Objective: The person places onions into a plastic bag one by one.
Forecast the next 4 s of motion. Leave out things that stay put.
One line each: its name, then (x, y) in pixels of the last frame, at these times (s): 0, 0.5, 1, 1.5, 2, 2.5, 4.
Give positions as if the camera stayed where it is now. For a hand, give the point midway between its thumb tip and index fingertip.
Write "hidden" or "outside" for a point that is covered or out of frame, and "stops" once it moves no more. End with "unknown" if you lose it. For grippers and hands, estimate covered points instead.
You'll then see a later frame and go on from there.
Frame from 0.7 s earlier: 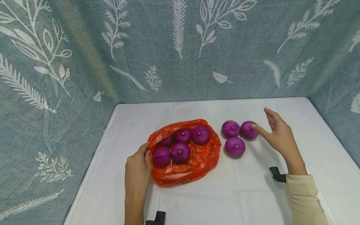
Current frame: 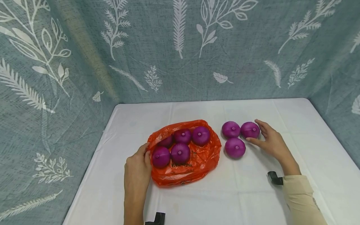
purple onion: (250, 131) (251, 129) (248, 122) (231, 124) (214, 134) (204, 140) (199, 150)
right hand: (242, 129) (243, 128) (239, 123) (223, 125) (207, 135) (196, 140) (191, 145)

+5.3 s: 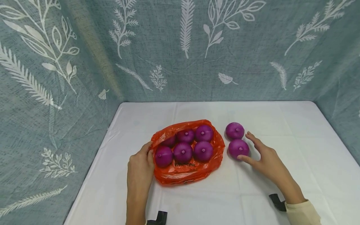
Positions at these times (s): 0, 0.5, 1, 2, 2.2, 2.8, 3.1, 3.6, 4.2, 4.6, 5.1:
purple onion: (238, 149) (239, 150) (238, 145) (191, 155) (185, 157) (174, 166) (173, 169) stops
right hand: (233, 144) (233, 149) (231, 145) (184, 154) (179, 157) (167, 164) (166, 167) (166, 169) (180, 145) (212, 120) (225, 125)

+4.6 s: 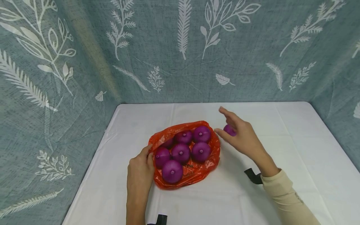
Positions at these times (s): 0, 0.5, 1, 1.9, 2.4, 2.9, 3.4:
purple onion: (230, 131) (230, 131) (233, 132) (222, 133) (205, 147) (195, 166) (195, 171)
right hand: (209, 121) (223, 125) (223, 131) (213, 133) (195, 149) (184, 168) (184, 173)

